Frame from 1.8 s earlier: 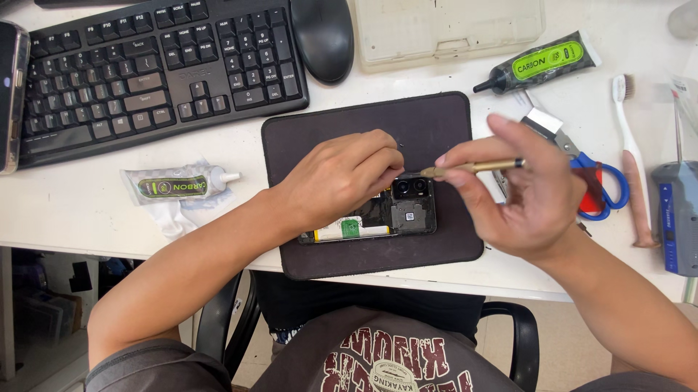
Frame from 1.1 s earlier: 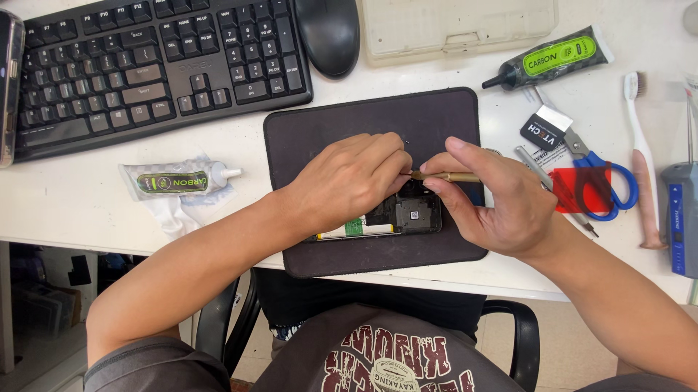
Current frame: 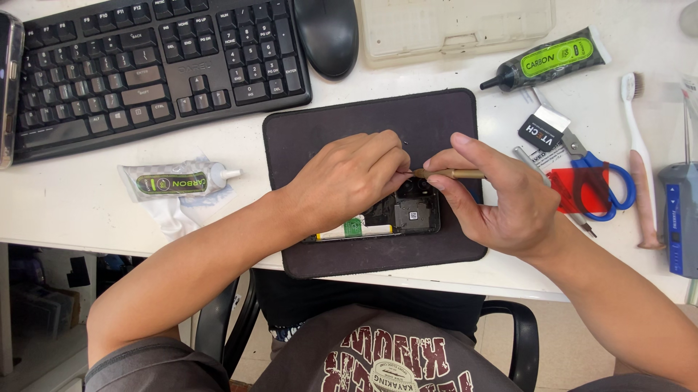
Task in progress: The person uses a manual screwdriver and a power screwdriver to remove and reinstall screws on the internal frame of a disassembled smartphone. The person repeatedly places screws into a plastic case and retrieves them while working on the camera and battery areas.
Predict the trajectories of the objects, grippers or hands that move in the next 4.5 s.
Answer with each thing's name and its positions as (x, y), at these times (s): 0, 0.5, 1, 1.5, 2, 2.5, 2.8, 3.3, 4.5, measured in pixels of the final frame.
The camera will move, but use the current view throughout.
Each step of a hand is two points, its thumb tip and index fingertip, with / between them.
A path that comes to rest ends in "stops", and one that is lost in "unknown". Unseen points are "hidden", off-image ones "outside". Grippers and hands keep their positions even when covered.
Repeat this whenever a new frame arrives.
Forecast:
gold manual screwdriver: (458, 173) (458, 180) (442, 198) (434, 200) (425, 198) hidden hidden hidden (481, 178)
left hand: (403, 182)/(395, 168) (397, 195)/(397, 177) (376, 212)/(396, 196) (378, 212)/(394, 196) (380, 223)/(393, 183) (376, 237)/(375, 176) (377, 236)/(368, 175) (380, 236)/(366, 178) (382, 239)/(364, 181)
right hand: (435, 174)/(461, 138) (434, 181)/(460, 143) (420, 204)/(431, 170) (414, 207)/(425, 174) (416, 218)/(382, 196) (405, 209)/(399, 186) (403, 211)/(395, 185) (403, 215)/(391, 185) (453, 177)/(474, 124)

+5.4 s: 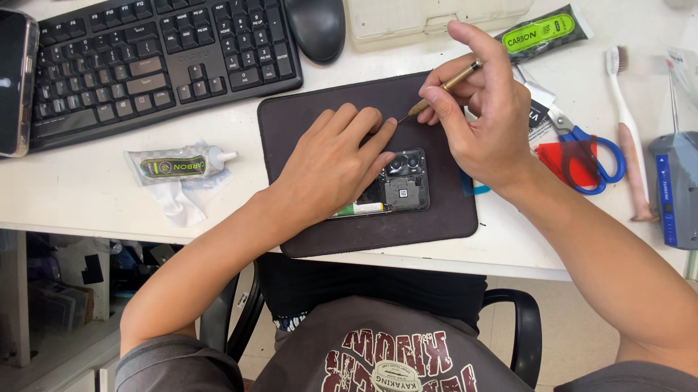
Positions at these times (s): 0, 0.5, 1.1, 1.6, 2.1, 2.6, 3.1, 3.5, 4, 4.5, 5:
gold manual screwdriver: (445, 87) (442, 87) (443, 84) (442, 85) (443, 86) (442, 87) (461, 112) (462, 151) (464, 155) (461, 158) (457, 163)
left hand: (390, 160)/(391, 122) (388, 159)/(390, 124) (385, 160)/(390, 126) (386, 164)/(390, 128) (387, 163)/(391, 127) (387, 163)/(391, 127) (397, 191)/(407, 153) (412, 225)/(416, 177) (414, 234)/(415, 181) (411, 228)/(414, 183) (408, 219)/(413, 180)
right hand: (432, 89)/(455, 33) (430, 88)/(452, 36) (432, 85)/(452, 33) (430, 86)/(453, 35) (431, 87)/(454, 36) (433, 86)/(453, 36) (448, 112)/(473, 61) (448, 148)/(472, 100) (446, 151)/(470, 104) (440, 156)/(463, 112) (432, 167)/(451, 127)

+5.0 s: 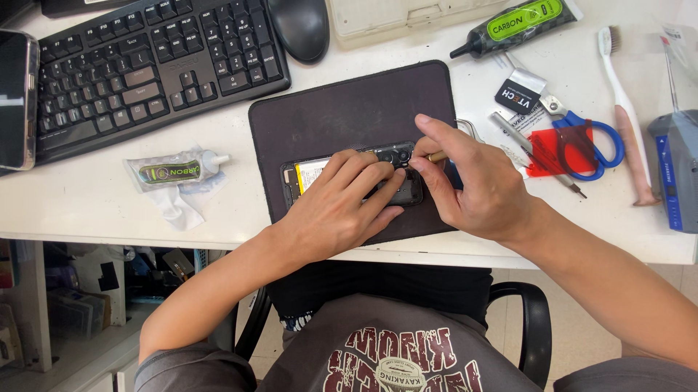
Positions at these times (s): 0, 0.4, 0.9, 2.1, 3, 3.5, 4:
left hand: (398, 215)/(400, 175) (391, 212)/(398, 180) (389, 211)/(398, 177) (387, 208)/(395, 176) (389, 207)/(385, 160) stops
right hand: (416, 161)/(427, 119) (418, 160)/(432, 118) (416, 157)/(427, 117) (416, 160)/(424, 121) (421, 184)/(389, 171) (433, 190)/(394, 179) (409, 188)/(397, 162)

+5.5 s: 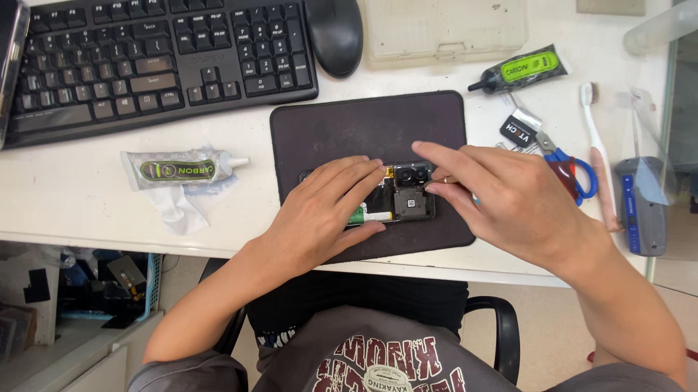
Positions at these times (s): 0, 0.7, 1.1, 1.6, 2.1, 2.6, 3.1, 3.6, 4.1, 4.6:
gold manual screwdriver: (449, 180) outside outside outside outside outside outside outside outside outside
left hand: (379, 226)/(382, 171) (387, 221)/(393, 166) (501, 15)/outside (483, 6)/(491, 3) outside outside outside outside (497, 8)/(499, 2) (472, 6)/(479, 5)
right hand: (431, 189)/(416, 146) outside outside outside outside outside outside outside outside outside

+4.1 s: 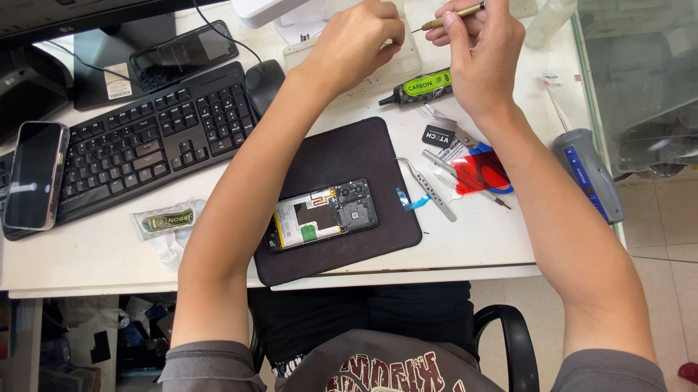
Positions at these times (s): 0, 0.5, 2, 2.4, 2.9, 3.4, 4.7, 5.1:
gold manual screwdriver: (450, 17) (453, 17) (372, 112) (372, 114) (369, 116) (369, 118) (376, 116) (387, 107)
left hand: (392, 48)/(391, 44) (383, 51)/(385, 49) (324, 153)/(330, 138) (323, 151)/(327, 137) (319, 160)/(328, 141) (317, 150)/(329, 125) (325, 134)/(326, 133) (342, 170)/(341, 130)
right hand: (452, 13)/(456, 7) (454, 14)/(455, 10) (374, 117)/(369, 88) (375, 119)/(370, 90) (372, 120)/(365, 92) (370, 122)/(363, 95) (368, 120)/(356, 115) (411, 81)/(385, 108)

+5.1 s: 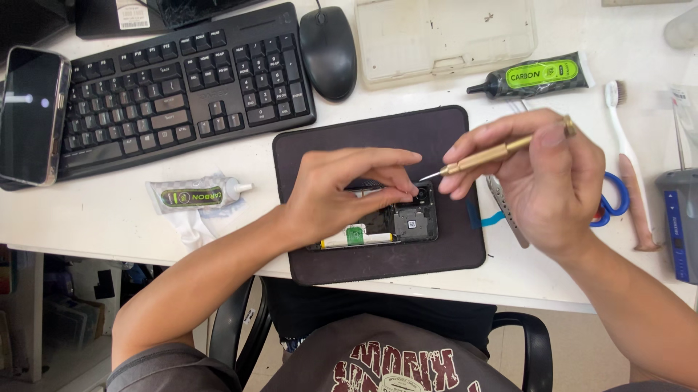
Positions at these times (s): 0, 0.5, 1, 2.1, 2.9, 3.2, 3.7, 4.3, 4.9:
gold manual screwdriver: (502, 150) (517, 187) (511, 228) (476, 171) stops
gray and blue power screwdriver: (681, 221) (681, 221) (681, 221) (664, 206) outside outside (507, 278) stops
tiny screw: hidden (419, 198) (415, 213) hidden hidden hidden (420, 199) stops
left hand: (405, 196)/(418, 152) (403, 203)/(416, 150) (405, 213)/(418, 163) (391, 184)/(394, 147) (401, 187)/(403, 150) (404, 190)/(408, 153) (409, 194)/(414, 156) stops
right hand: (554, 129)/(490, 140) (484, 198)/(558, 122) (480, 228)/(523, 185) (631, 191)/(648, 188) (676, 313)/outside (666, 269)/(665, 266) (492, 287)/(500, 228) (489, 289)/(497, 232) (488, 291)/(494, 231)

